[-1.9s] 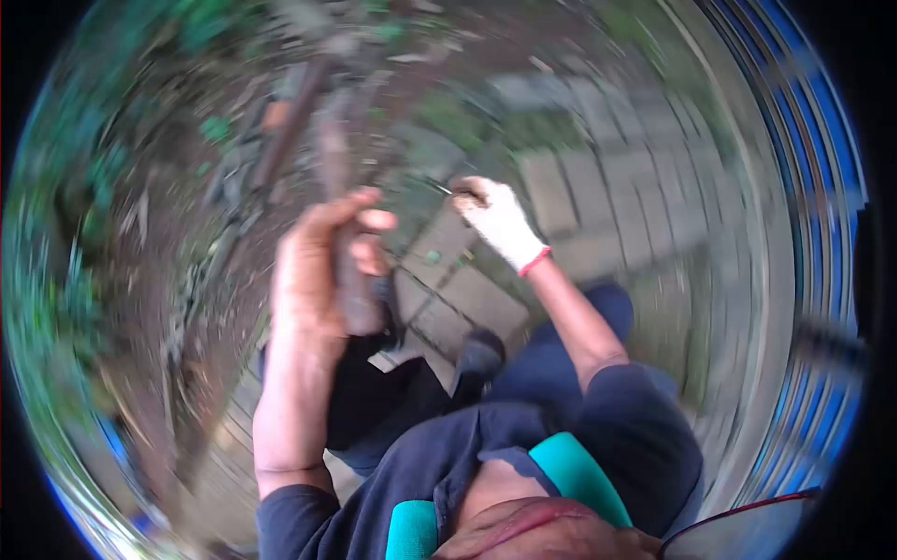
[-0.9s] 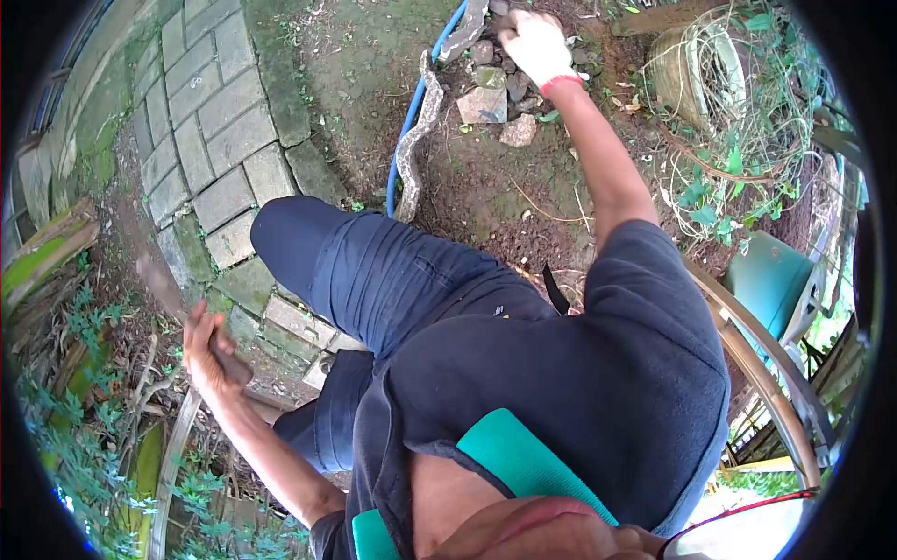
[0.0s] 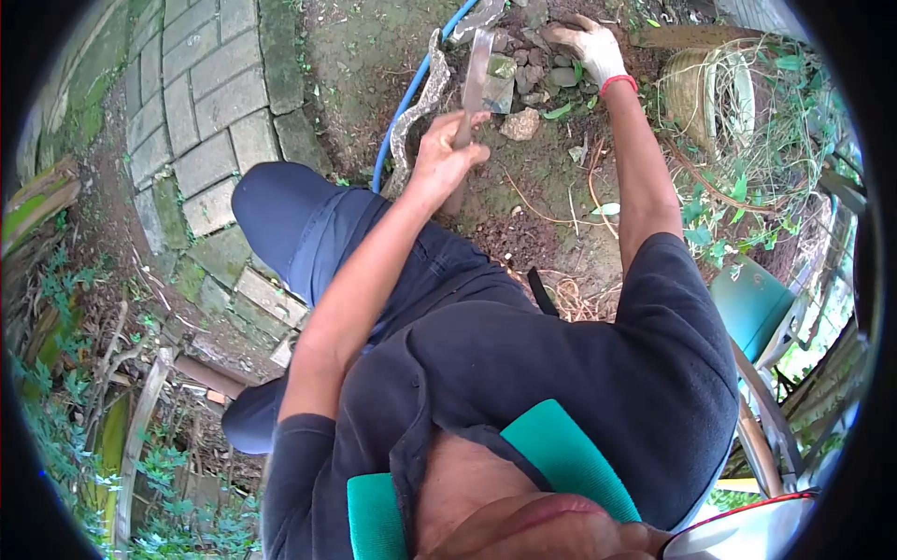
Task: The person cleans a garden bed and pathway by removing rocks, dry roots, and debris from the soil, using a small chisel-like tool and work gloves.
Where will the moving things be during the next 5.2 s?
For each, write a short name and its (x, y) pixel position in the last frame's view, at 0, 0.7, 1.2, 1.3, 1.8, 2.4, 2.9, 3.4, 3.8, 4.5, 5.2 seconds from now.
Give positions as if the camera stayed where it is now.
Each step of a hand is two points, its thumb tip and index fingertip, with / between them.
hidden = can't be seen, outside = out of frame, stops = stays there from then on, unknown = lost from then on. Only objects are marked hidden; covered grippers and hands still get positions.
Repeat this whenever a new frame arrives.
wooden-handled chisel: (469, 105) (513, 59) (432, 109) (290, 171) (254, 415) (253, 364) (267, 392) (198, 310) (328, 159) (295, 171) (294, 165)
handful of brown rocks: (563, 38) (543, 52) (537, 82) (492, 95) (143, 416) hidden hidden hidden hidden hidden hidden
small mossy stone: hidden hidden (451, 118) (318, 175) (244, 404) (251, 345) (173, 431) hidden hidden hidden hidden
heap of rocks and rubble: (519, 87) (519, 87) (519, 87) (519, 87) (519, 87) (519, 87) (519, 87) (519, 87) (507, 91) (508, 105) (508, 105)
left hand: (487, 153)/(484, 116) (502, 73)/(503, 62) (458, 137)/(464, 108) (313, 201)/(320, 153) (242, 408)/(241, 399) (249, 359)/(249, 352) (256, 386)/(258, 380) (205, 313)/(192, 282) (365, 183)/(345, 150) (333, 176)/(321, 147) (328, 171)/(317, 145)
right hand: (553, 39)/(567, 23) (530, 46)/(537, 27) (551, 55)/(520, 37) (480, 36)/(447, 23) (142, 420)/(142, 417) (241, 337)/(247, 340) (173, 432)/(161, 415) outside (485, 64)/(502, 39) (514, 21)/(523, 9) outside

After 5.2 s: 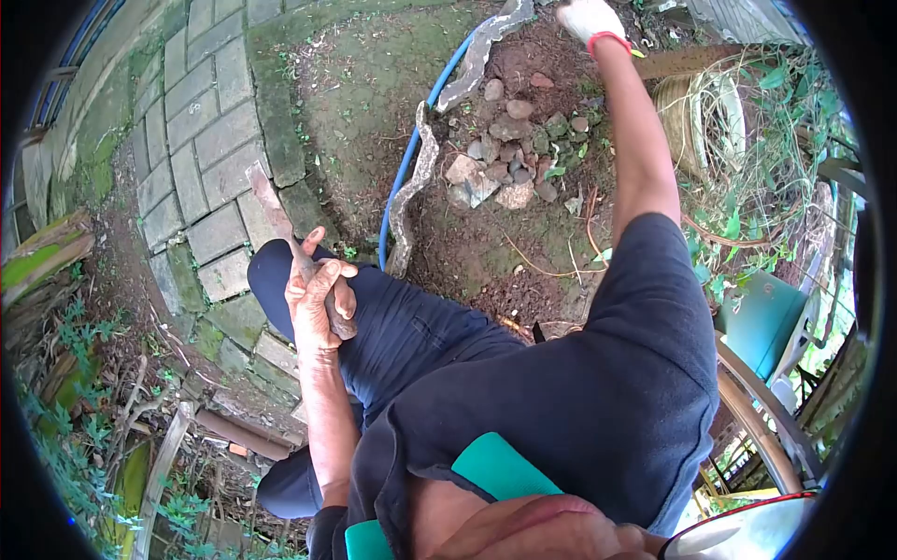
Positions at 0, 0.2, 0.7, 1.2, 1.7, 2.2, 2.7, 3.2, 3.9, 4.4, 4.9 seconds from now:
wooden-handled chisel: (300, 255) (297, 248) (298, 242) (301, 243) (295, 253) (302, 259) (297, 261) (298, 263) (291, 276) (303, 290) (293, 284)
heap of rocks and rubble: (502, 161) (502, 161) (502, 161) (502, 161) (496, 170) (472, 241) (468, 240) (468, 239) (481, 243) stops
left hand: (331, 262)/(320, 233) (330, 261)/(318, 231) (330, 259)/(320, 228) (330, 260)/(319, 228) (326, 266)/(315, 231) (328, 273)/(319, 234) (323, 275)/(316, 236) (323, 277)/(318, 239) (318, 282)/(310, 245) (319, 293)/(313, 253) (322, 294)/(313, 254)
right hand: (560, 12)/(566, 8) outside outside (582, 35)/(590, 32) (502, 90)/(513, 79) (512, 165)/(520, 146) (488, 215)/(491, 202) (480, 187)/(488, 161) (462, 190)/(462, 169) unknown

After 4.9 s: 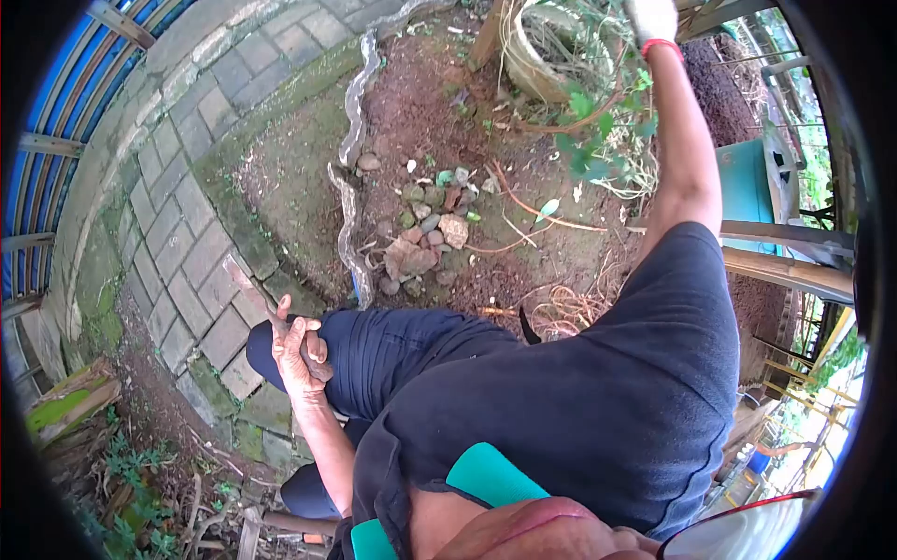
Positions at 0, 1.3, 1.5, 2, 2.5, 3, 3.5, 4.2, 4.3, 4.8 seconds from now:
wooden-handled chisel: (276, 322) (276, 316) (277, 312) (391, 229) (296, 269) (323, 271) (348, 262) (379, 220) (387, 218) (383, 225)
heap of rocks and rubble: (423, 241) (423, 241) (405, 253) (416, 245) (412, 246) (404, 233) (416, 228) (417, 226) (418, 231) (430, 234)
left hand: (298, 321)/(285, 297) (298, 317)/(288, 295) (300, 312)/(289, 291) (407, 260)/(394, 231) (326, 275)/(309, 249) (349, 279)/(334, 253) (373, 275)/(360, 246) (398, 248)/(380, 215) (403, 250)/(386, 216) (400, 252)/(388, 218)
right hand: outside (370, 183)/(373, 169) (398, 218)/(402, 210) (422, 228)/(420, 201) (407, 285)/(385, 273) (416, 224)/(409, 209) (480, 235)/(480, 225) (398, 226)/(392, 204) (423, 221)/(416, 203) (524, 218)/(525, 208)

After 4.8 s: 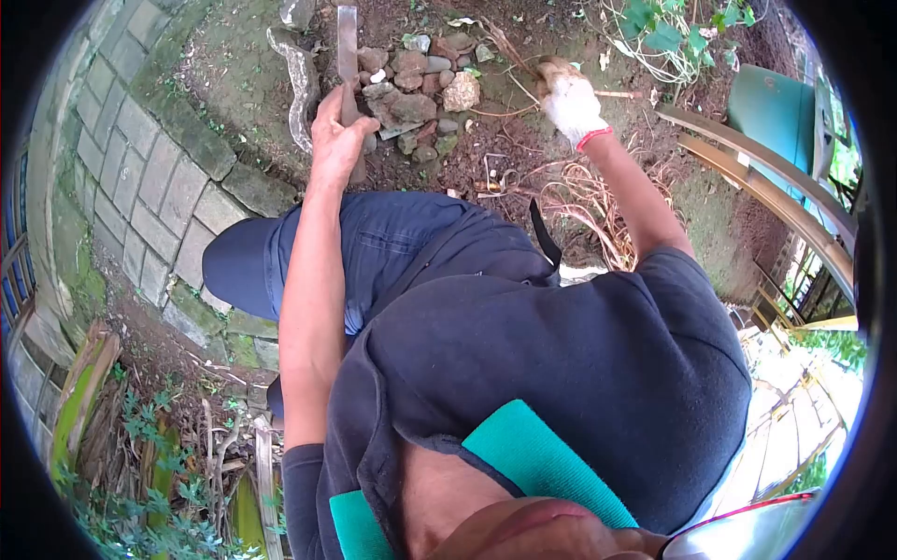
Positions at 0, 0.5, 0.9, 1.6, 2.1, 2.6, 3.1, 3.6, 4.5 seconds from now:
wooden-handled chisel: (348, 91) (341, 95) (361, 83) (361, 62) (365, 71) (335, 58) (227, 393) (280, 496) (259, 427)
heap of rocks and rubble: (412, 95) (412, 95) (412, 95) (400, 94) (387, 104) (345, 84) (238, 399) (263, 487) hidden
thin orange dry root: (547, 81) (557, 187) hidden hidden hidden hidden hidden hidden hidden
left hand: (373, 123)/(354, 82) (371, 125)/(353, 81) (381, 115)/(357, 73) (386, 92)/(359, 60) (395, 88)/(375, 56) (375, 101)/(323, 54) (248, 384)/(238, 388) (267, 502)/(267, 500) (262, 422)/(258, 409)
right hand: (539, 80)/(540, 68) (548, 217)/(540, 193) (489, 63)/(498, 61) (432, 56)/(446, 45) (389, 50)/(378, 54) (363, 35)/(332, 38) (222, 393)/(224, 387) (247, 507)/(246, 500) (308, 132)/(278, 104)

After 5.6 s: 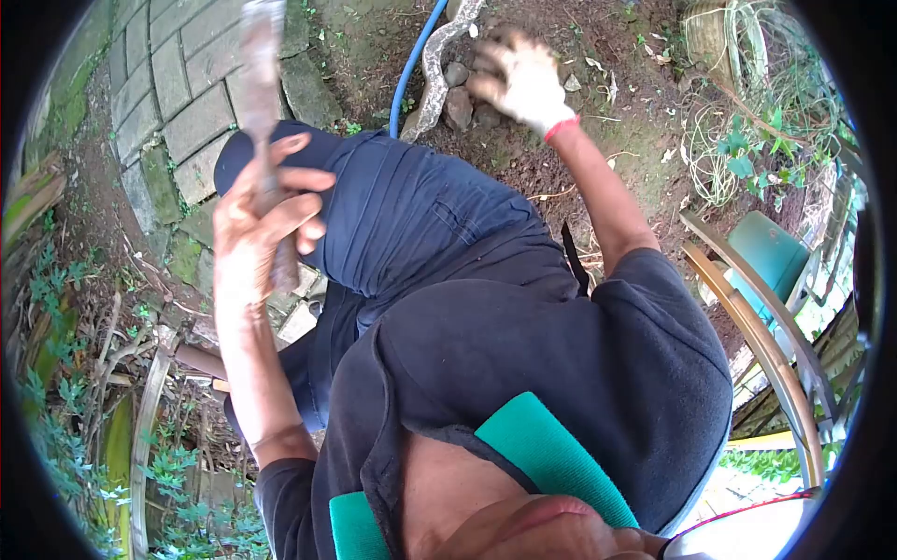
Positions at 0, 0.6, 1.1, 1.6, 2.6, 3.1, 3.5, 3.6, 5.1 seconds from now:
wooden-handled chisel: (266, 154) (403, 94) (407, 105) (406, 88) (493, 57) (150, 141) (207, 341) (187, 376) (366, 134)
handful of stones and soil clods: (474, 95) (474, 99) (471, 97) (489, 95) (536, 78) (176, 109) (201, 324) (180, 360) hidden
left hand: (312, 197)/(297, 142) (442, 120)/(429, 90) (448, 136)/(430, 101) (443, 118)/(427, 89) (518, 100)/(509, 57) (189, 160)/(158, 108) (199, 334)/(191, 321) (178, 369)/(171, 356) (410, 153)/(386, 121)
right hand: (480, 84)/(484, 43) (477, 115)/(475, 73) (483, 120)/(480, 74) (496, 123)/(523, 70) (544, 76)/(540, 55) (171, 122)/(157, 88) (185, 333)/(188, 331) (169, 368)/(174, 369) (459, 112)/(464, 66)

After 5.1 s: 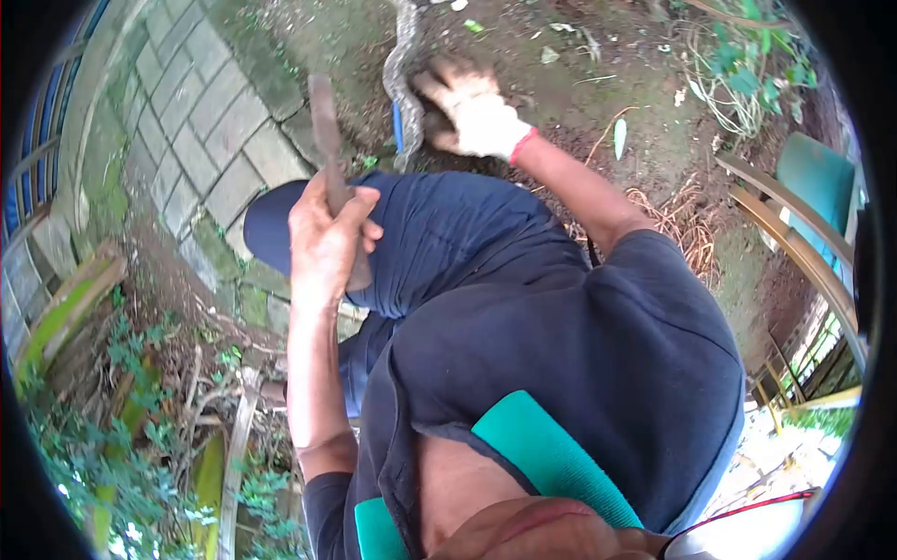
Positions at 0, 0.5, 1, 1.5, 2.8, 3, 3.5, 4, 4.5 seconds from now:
wooden-handled chisel: (336, 182) (530, 1) hidden hidden hidden hidden hidden outside outside
handful of small dark stones: (437, 118) (440, 122) (501, 113) (482, 101) (260, 369) (227, 452) hidden hidden hidden
left hand: (373, 188)/(355, 163) outside (457, 127)/(488, 69) (468, 108)/(468, 67) (264, 371)/(262, 367) (231, 468)/(232, 467) (305, 394)/(295, 392) (254, 348)/(242, 341) (206, 293)/(197, 280)
right hand: (439, 125)/(425, 81) (438, 138)/(423, 81) (521, 148)/(530, 82) (484, 124)/(481, 71) (233, 386)/(239, 383) (205, 452)/(216, 452) (201, 264)/(195, 243) (442, 159)/(417, 130) (434, 21)/outside

